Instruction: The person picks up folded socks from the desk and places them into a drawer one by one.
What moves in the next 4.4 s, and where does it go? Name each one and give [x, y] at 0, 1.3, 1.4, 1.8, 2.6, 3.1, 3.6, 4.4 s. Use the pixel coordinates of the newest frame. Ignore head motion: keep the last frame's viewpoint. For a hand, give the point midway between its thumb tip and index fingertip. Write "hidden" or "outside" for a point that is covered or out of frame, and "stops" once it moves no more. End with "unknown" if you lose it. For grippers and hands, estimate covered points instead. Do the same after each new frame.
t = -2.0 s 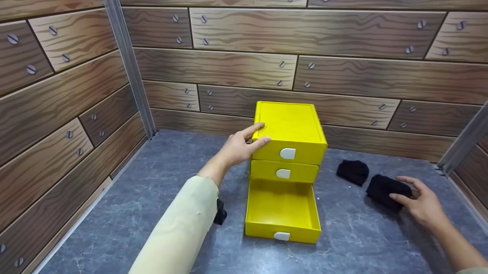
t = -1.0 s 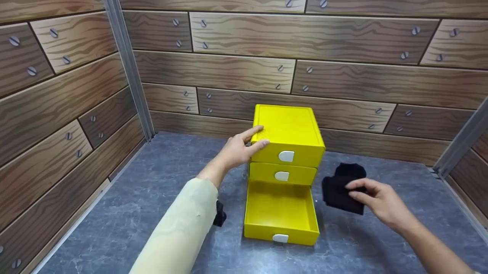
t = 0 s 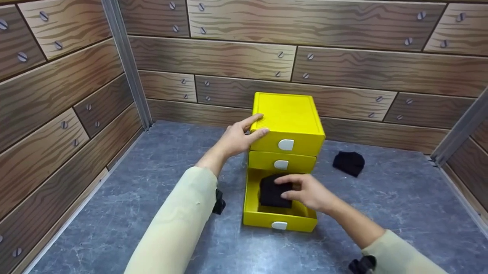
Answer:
folded black socks: [276, 191] [262, 202] stops
right hand: [284, 190] [273, 203] [274, 202] [287, 193] [367, 158] [369, 156] [359, 161] [353, 168]

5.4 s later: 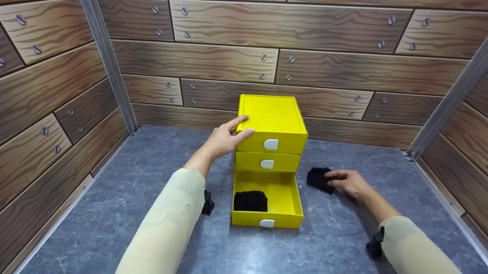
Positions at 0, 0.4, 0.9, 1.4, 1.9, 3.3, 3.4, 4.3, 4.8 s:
folded black socks: [321, 180] [324, 184] [318, 188] [301, 195] [287, 197] [278, 200] [278, 200] [281, 195] [281, 195]
right hand: [331, 181] [333, 181] [328, 184] [310, 192] [297, 194] [289, 201] [290, 200] [307, 200] [294, 222]

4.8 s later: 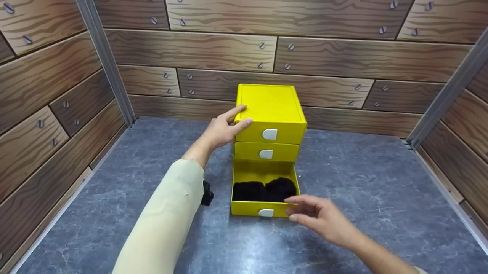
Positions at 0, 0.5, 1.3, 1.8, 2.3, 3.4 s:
yellow drawer with white handle: [266, 205] [266, 205] [264, 193] [263, 181] [264, 173] [263, 168]
right hand: [293, 211] [279, 218] [273, 205] [272, 192] [272, 183] [275, 176]

